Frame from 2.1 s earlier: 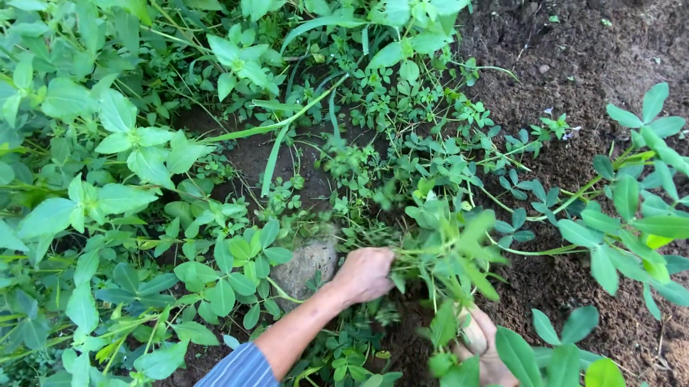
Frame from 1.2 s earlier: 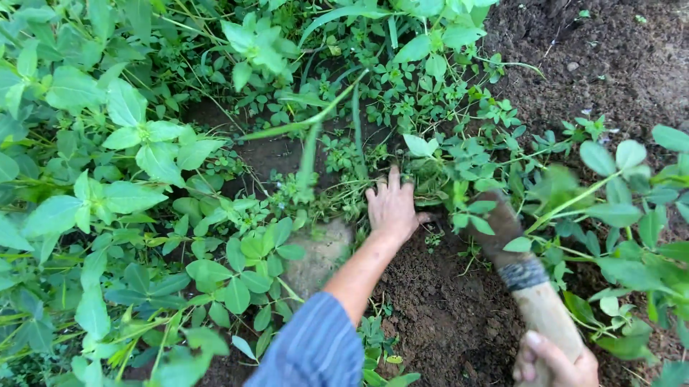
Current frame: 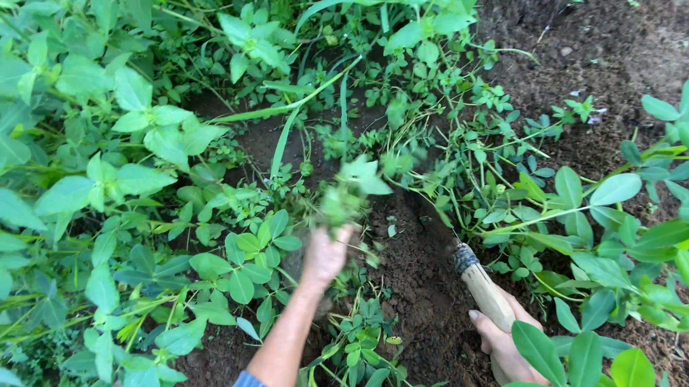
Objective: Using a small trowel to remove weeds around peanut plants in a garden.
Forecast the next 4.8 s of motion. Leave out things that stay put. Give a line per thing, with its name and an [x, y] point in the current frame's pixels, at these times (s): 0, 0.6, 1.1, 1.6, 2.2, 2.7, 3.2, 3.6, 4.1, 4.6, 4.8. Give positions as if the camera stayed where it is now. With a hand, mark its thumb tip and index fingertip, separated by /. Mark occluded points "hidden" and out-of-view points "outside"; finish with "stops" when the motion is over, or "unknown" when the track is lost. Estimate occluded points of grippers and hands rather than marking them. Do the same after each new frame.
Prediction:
small trowel with wooden handle: [467, 266] [436, 270] [419, 284] [410, 203] [416, 194] [397, 200] [383, 170] [390, 152] [556, 111] [522, 91] [514, 93]
bunch of leafy weeds and grass: [342, 204] [357, 204] [346, 192] [354, 149] [384, 148] [357, 180] [343, 189] [358, 195] [374, 143] [434, 142] [438, 153]
left hand: [346, 226]/[350, 227] [360, 240]/[361, 221] [344, 216]/[341, 217] [361, 166]/[351, 156] [373, 157]/[373, 153] [354, 192]/[349, 189] [352, 201]/[337, 186] [360, 209]/[343, 195] [393, 147]/[385, 150] [455, 144]/[427, 145] [430, 146]/[423, 142]
right hand: [472, 317]/[480, 289] [449, 313]/[450, 308] [444, 334]/[449, 289] [416, 225]/[413, 228] [414, 212]/[412, 216] [401, 241]/[419, 205] [385, 202]/[404, 174] [400, 180]/[413, 160] [608, 143]/[608, 133] [555, 102]/[557, 112] [546, 104]/[556, 115]

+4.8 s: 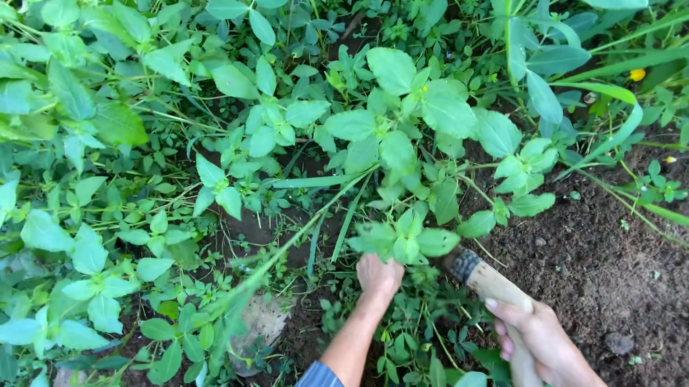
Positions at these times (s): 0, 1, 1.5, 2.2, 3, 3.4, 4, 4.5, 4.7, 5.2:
small trowel with wooden handle: [472, 271] [482, 315] [460, 319] [391, 302] [441, 306] [446, 320] [407, 298] [367, 276] [358, 267] [415, 290]
bunch of leafy weeds and grass: [398, 269] [322, 287] [377, 265] [342, 276] [382, 297] [373, 310] [238, 258] [289, 220] [310, 220] [340, 271]
left hand: [394, 260]/[390, 250] [330, 281]/[325, 267] [368, 269]/[350, 250] [349, 279]/[344, 267] [364, 293]/[369, 286] [383, 302]/[365, 303] [240, 253]/[231, 260] [302, 239]/[290, 230] [310, 237]/[307, 214] [349, 281]/[341, 271]
right hand: [489, 304]/[496, 313] [488, 380]/[497, 346] [466, 368]/[472, 349] [403, 352]/[411, 316] [448, 358]/[452, 336] [456, 375]/[460, 350] [418, 347]/[423, 336] [381, 309]/[383, 309] [362, 290]/[366, 293] [426, 340]/[433, 324]

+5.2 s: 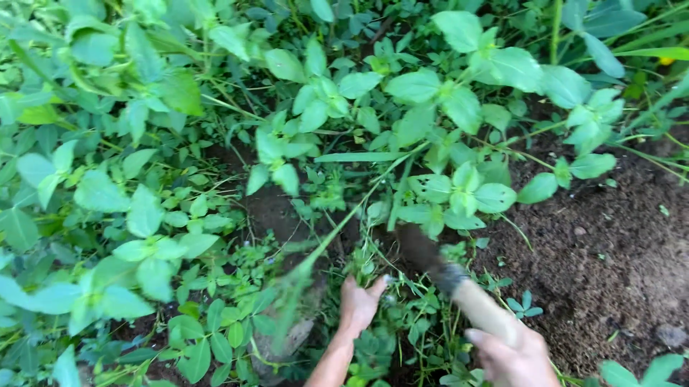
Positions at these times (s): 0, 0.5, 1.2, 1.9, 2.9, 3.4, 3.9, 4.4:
small trowel with wooden handle: [454, 284] [514, 248] [507, 239] [445, 274] [519, 230] [454, 266] [475, 249] [469, 238]
bunch of leafy weeds and grass: [371, 269] [437, 207] [461, 205] [342, 230] [467, 181] [392, 181] [430, 151] [451, 142]
left hand: [382, 278]/[372, 269] [456, 216]/[428, 186] [469, 204]/[480, 178] [334, 207]/[317, 196] [488, 180]/[472, 173] [406, 190]/[383, 187] [436, 186]/[419, 189] [426, 195]/[416, 175]
right hand: [471, 334]/[475, 319] [511, 281]/[509, 283] [512, 267]/[513, 277] [461, 326]/[470, 292] [506, 253]/[506, 255] [473, 320]/[486, 286] [477, 288]/[477, 285] [469, 285]/[473, 269]

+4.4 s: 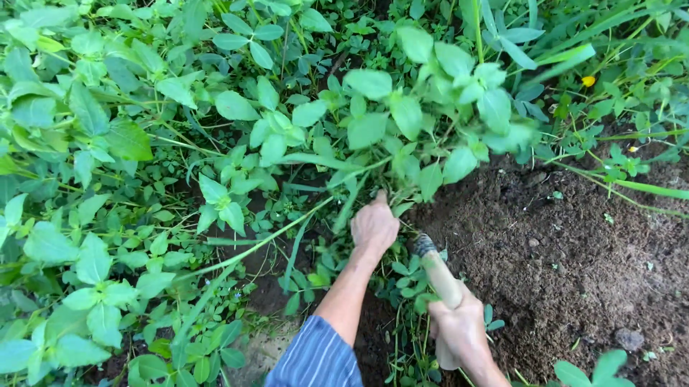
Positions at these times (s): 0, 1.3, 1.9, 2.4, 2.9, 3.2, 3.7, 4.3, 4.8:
small trowel with wooden handle: [431, 258] [412, 244] [449, 250] [430, 185] [437, 180] [440, 184] [438, 217] [458, 247] [447, 234]
bunch of leafy weeds and grass: [409, 167] [394, 168] [351, 178] [393, 137] [402, 109] [370, 120] [364, 144] [306, 181] [319, 185]
left hand: [389, 218]/[380, 199] [388, 188]/[380, 188] [366, 196]/[353, 190] [402, 161]/[387, 130] [424, 137]/[407, 120] [413, 135]/[408, 127] [404, 168]/[396, 164] [326, 209]/[321, 197] [349, 205]/[350, 202]
right hand: [433, 305]/[437, 288] [407, 264]/[407, 266] [445, 293]/[449, 290] [421, 208]/[421, 210] [431, 207]/[432, 212] [438, 209]/[438, 214] [443, 259]/[447, 246] [457, 313]/[460, 293] [440, 298]/[445, 282]

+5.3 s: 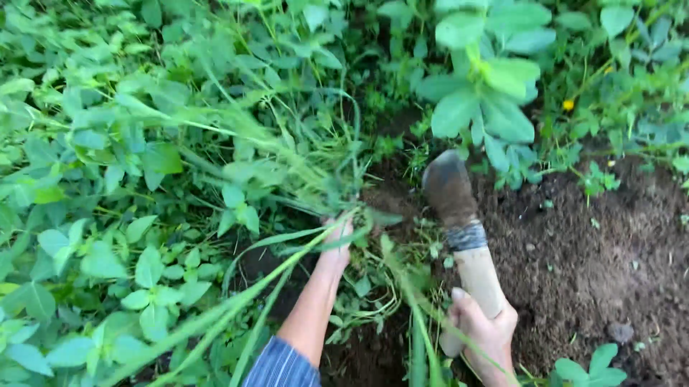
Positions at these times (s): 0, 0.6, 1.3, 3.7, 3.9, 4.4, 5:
small trowel with wooden handle: [468, 243] [444, 269] [452, 282] hidden [577, 374] outside outside
bunch of leafy weeds and grass: [328, 199] [334, 211] [288, 237] outside outside outside outside
left hand: [353, 208]/[360, 211] [354, 226]/[357, 230] [316, 239]/[305, 245] [670, 322]/[634, 305] [578, 287]/[579, 283] outside outside
right hand: [450, 308]/[452, 293] [450, 316]/[449, 311] [452, 329]/[455, 322] unknown

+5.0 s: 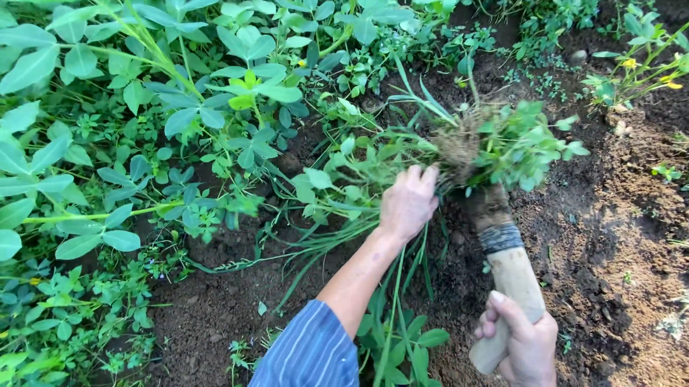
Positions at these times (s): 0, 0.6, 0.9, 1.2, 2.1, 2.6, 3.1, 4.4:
small trowel with wooden handle: [503, 245] [487, 281] [420, 263] [321, 293] [266, 330] outside outside outside
bunch of leafy weeds and grass: [436, 161] [412, 175] [412, 175] [412, 175] [412, 175] [412, 175] hidden hidden
left hand: [432, 201]/[434, 169] [397, 193]/[414, 169] [334, 268]/[336, 241] [261, 351]/[250, 334] outside outside outside outside
right hand: [492, 298]/[490, 300] [472, 321]/[476, 309] [407, 312]/[407, 294] [352, 335]/[351, 314] [293, 361]/[299, 350] outside outside outside

